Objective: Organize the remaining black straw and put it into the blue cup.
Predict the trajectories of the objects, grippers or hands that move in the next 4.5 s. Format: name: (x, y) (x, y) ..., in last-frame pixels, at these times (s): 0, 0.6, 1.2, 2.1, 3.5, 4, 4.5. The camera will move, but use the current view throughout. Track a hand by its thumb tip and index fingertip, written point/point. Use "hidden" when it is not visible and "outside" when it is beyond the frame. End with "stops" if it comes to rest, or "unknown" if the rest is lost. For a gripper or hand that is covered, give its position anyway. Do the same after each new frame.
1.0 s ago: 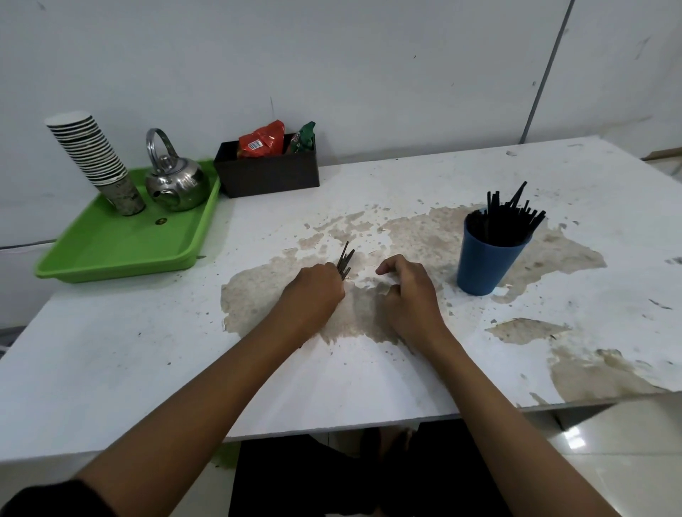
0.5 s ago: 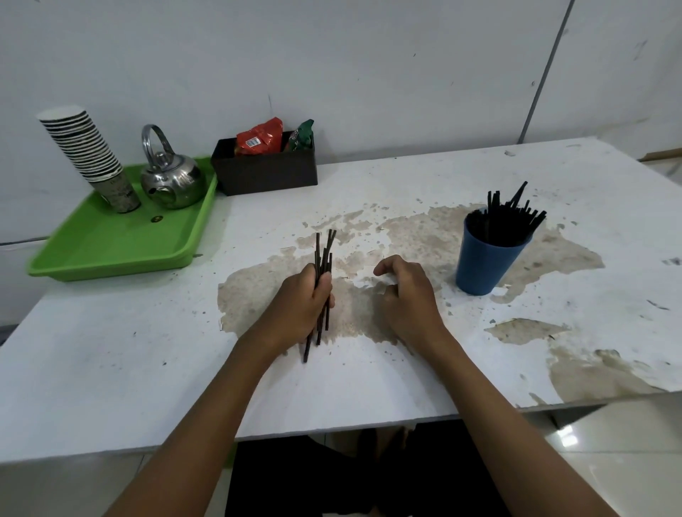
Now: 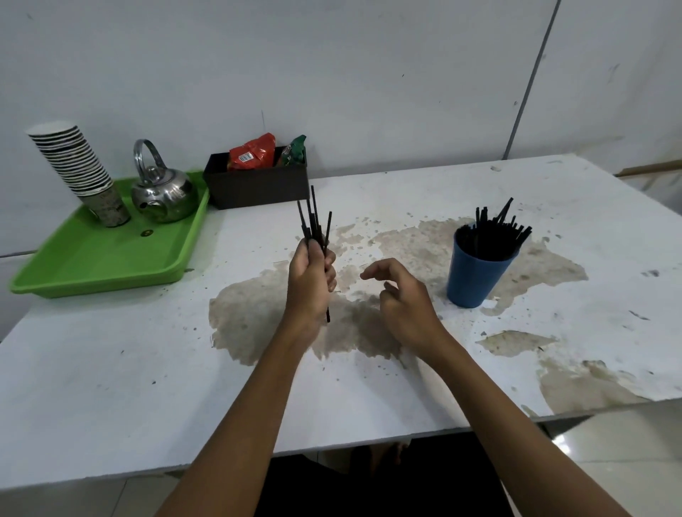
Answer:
bunch of black straws: (318, 247) (337, 260) (333, 267) (335, 281) (460, 204) (473, 218) (479, 230)
left hand: (317, 242)/(335, 246) (337, 265)/(354, 279) (349, 262)/(347, 251) (355, 262)/(357, 256) (451, 169)/(482, 144) (483, 183)/(505, 170) (510, 219)/(491, 178)
right hand: (388, 297)/(365, 277) (349, 212)/(337, 197) (329, 213)/(319, 215) (364, 259)/(353, 246) (454, 282)/(495, 260) stops

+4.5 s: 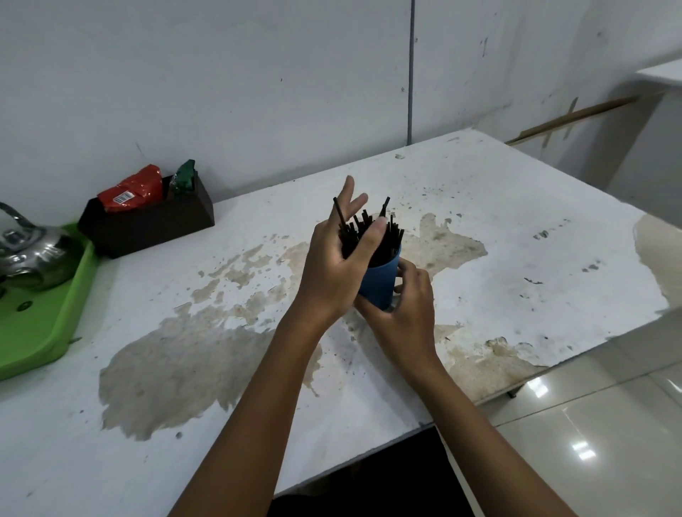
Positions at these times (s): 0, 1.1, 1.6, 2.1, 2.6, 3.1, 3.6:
blue cup of black straws: (378, 277) (372, 277) (382, 293) (382, 280) (386, 292) (362, 272) (281, 231)
left hand: (379, 220)/(357, 180) (370, 214)/(378, 235) (407, 230)/(414, 214) (393, 220)/(407, 184) (392, 238)/(405, 217) (302, 241)/(298, 204) (200, 276)/(191, 261)
right hand: (351, 291)/(388, 257) (353, 292)/(387, 261) (351, 291)/(386, 262) (350, 293)/(384, 263) (355, 295)/(382, 267) (337, 284)/(367, 251) (262, 245)/(286, 216)

